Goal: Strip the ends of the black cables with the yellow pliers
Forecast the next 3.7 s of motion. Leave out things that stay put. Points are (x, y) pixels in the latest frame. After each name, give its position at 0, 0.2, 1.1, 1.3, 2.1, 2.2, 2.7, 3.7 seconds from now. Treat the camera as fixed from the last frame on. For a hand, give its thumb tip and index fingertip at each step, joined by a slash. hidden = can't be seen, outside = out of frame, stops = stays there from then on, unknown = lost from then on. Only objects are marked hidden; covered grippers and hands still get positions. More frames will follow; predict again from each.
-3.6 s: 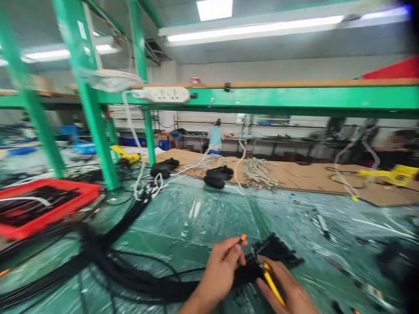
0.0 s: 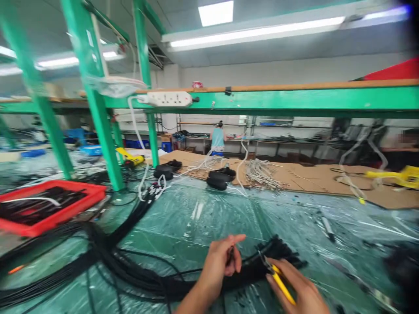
yellow-handled pliers: (277, 279) (282, 289) (283, 276) (280, 275) (265, 281) (262, 286) (280, 281) (291, 268)
single black cable: (230, 256) (241, 265) (269, 277) (266, 278) (242, 252) (243, 252) (243, 252) (271, 275)
left hand: (235, 233)/(249, 238) (243, 243)/(259, 248) (267, 271)/(275, 265) (264, 270)/(272, 263) (249, 248)/(255, 249) (248, 248)/(254, 245) (252, 251)/(255, 244) (266, 279)/(277, 279)
right hand: (276, 281)/(268, 265) (271, 282)/(264, 266) (272, 275)/(269, 293) (271, 278)/(271, 297) (263, 288)/(260, 281) (264, 290)/(259, 282) (291, 295)/(281, 284) (279, 268)/(278, 287)

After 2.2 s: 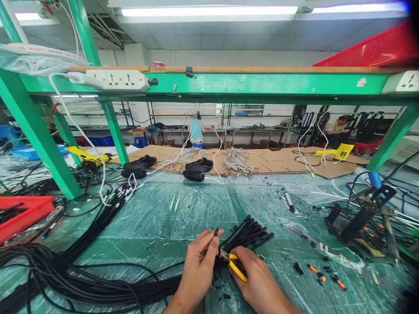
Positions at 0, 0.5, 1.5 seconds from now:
yellow-handled pliers: (234, 265) (249, 256) (255, 245)
single black cable: (214, 240) (214, 240) (239, 255)
left hand: (218, 236)/(225, 231) (221, 238)/(225, 230) (235, 260)/(245, 256)
right hand: (236, 269)/(231, 263) (258, 266)/(250, 259) (244, 248)/(245, 264)

